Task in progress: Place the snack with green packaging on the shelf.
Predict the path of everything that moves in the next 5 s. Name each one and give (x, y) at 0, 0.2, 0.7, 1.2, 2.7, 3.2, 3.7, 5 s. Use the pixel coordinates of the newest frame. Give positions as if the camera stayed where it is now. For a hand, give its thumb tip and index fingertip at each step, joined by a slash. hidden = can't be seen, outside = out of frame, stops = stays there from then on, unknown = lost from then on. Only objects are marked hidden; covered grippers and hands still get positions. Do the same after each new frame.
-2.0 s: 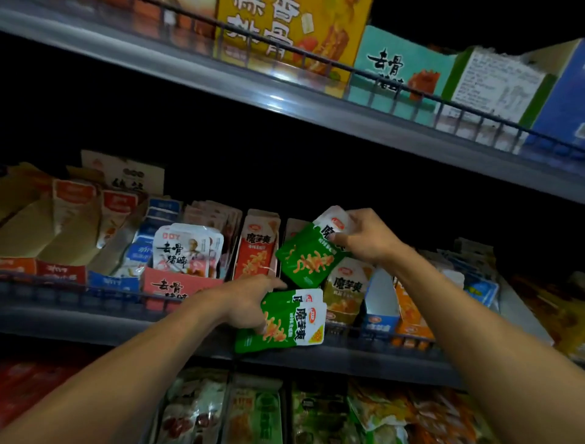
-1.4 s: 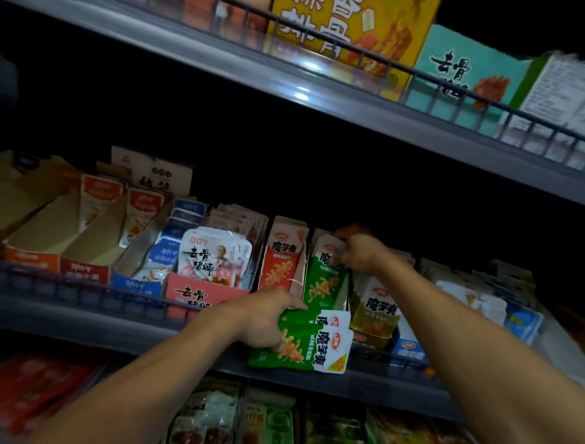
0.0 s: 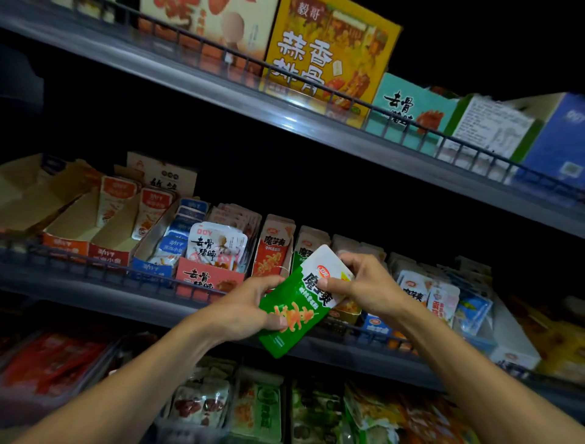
green snack packets: (302, 302) (306, 304) (330, 245) (309, 268) (308, 257) stops
left hand: (287, 322)/(291, 285) (295, 319)/(300, 291) (299, 293)/(299, 269) (292, 299)/(302, 285) outside outside outside outside
right hand: (317, 284)/(322, 279) (320, 282)/(323, 279) (339, 236)/(345, 220) (315, 254)/(313, 231) (28, 405)/(45, 365) outside outside outside

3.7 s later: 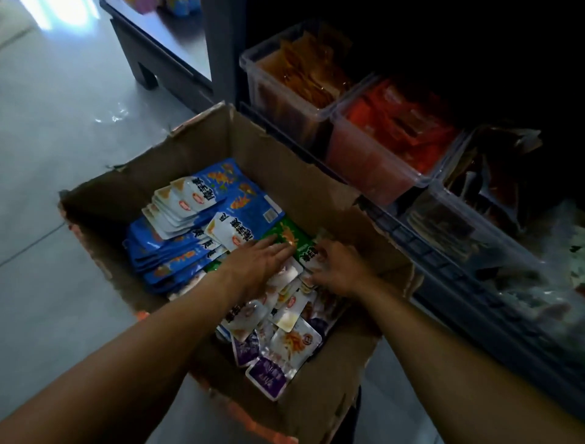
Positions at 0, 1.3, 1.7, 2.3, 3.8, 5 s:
green snack packets: (300, 245) (302, 248) (326, 237) outside hidden hidden
green snack packets: (274, 277) (268, 269) (284, 272) (340, 292) hidden hidden
left hand: (269, 286)/(296, 240) (266, 275)/(273, 269) (294, 247)/(283, 257) (388, 179)/(417, 198) unknown
right hand: (308, 276)/(314, 248) (322, 257)/(321, 253) (355, 250)/(366, 260) outside unknown

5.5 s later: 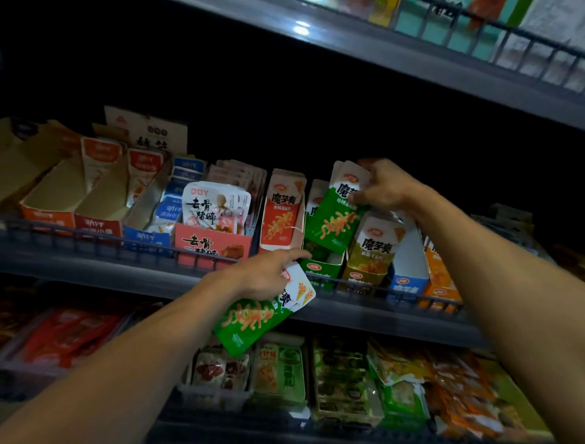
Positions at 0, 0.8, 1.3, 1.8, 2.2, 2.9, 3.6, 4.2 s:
green snack packets: (338, 209) (316, 227) (319, 211) (319, 211) (319, 211) hidden hidden hidden
green snack packets: (262, 309) (268, 309) (271, 288) (291, 273) (320, 254) (325, 231) (325, 231) (332, 222)
left hand: (283, 274)/(309, 248) (283, 275)/(310, 249) (288, 253)/(288, 223) (311, 268)/(303, 243) (323, 270)/(317, 247) (304, 266)/(314, 250) (306, 261)/(311, 245) (202, 319)/(198, 300)
right hand: (345, 196)/(352, 162) (326, 220)/(331, 190) (326, 190)/(331, 179) (325, 228)/(324, 239) (334, 245)/(337, 231) (328, 221)/(330, 189) (319, 209)/(328, 186) (216, 245)/(226, 211)

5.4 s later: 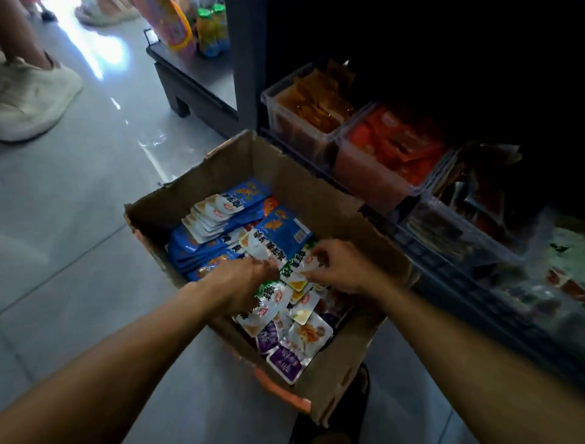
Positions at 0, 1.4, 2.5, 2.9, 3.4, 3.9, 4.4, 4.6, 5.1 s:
green snack packets: (300, 265) (327, 255) hidden hidden hidden hidden hidden hidden hidden
green snack packets: (268, 295) (278, 284) outside hidden hidden hidden hidden hidden hidden
left hand: (259, 290)/(286, 267) (279, 278)/(283, 270) outside unknown
right hand: (303, 272)/(309, 252) (352, 248)/(352, 255) unknown

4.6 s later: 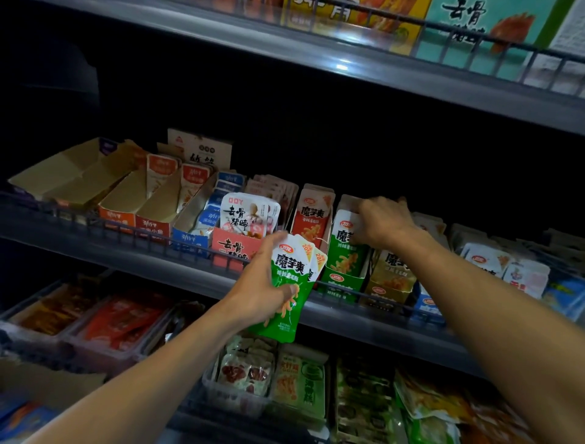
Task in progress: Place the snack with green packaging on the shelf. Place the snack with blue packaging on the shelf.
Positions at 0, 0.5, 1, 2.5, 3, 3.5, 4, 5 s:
green snack packets: (346, 244) (358, 225) (358, 225) hidden hidden hidden hidden hidden
green snack packets: (287, 289) (301, 293) (359, 248) hidden (350, 244) stops
left hand: (297, 286)/(289, 230) (312, 294)/(307, 252) (337, 274)/(328, 251) (294, 295)/(296, 274) (84, 400)/(87, 383) outside outside outside
right hand: (350, 231)/(354, 205) (314, 255)/(325, 263) (375, 238)/(382, 228) (301, 245)/(309, 214) (110, 315)/(129, 280) outside (22, 443)/(23, 426) outside/(21, 437)

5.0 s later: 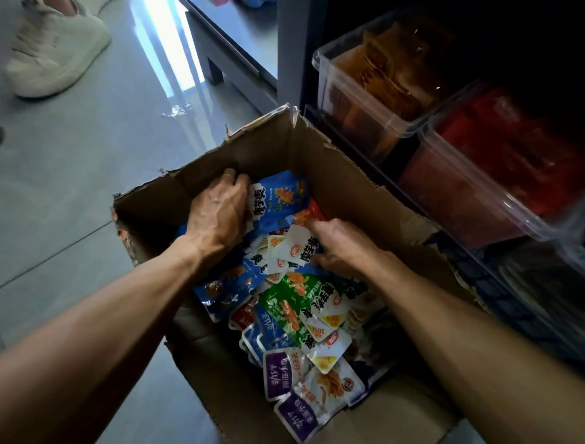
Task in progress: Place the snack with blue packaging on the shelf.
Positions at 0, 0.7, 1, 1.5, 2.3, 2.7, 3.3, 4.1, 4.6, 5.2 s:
blue snack packets: (306, 247) (418, 248) outside hidden hidden hidden hidden hidden hidden hidden
stack of blue snack packets: (265, 200) (297, 234) (437, 350) hidden hidden hidden hidden hidden hidden hidden
left hand: (248, 216)/(243, 189) (278, 232)/(271, 220) (427, 335)/(432, 311) unknown
right hand: (308, 256)/(306, 232) (405, 226)/(411, 205) outside unknown

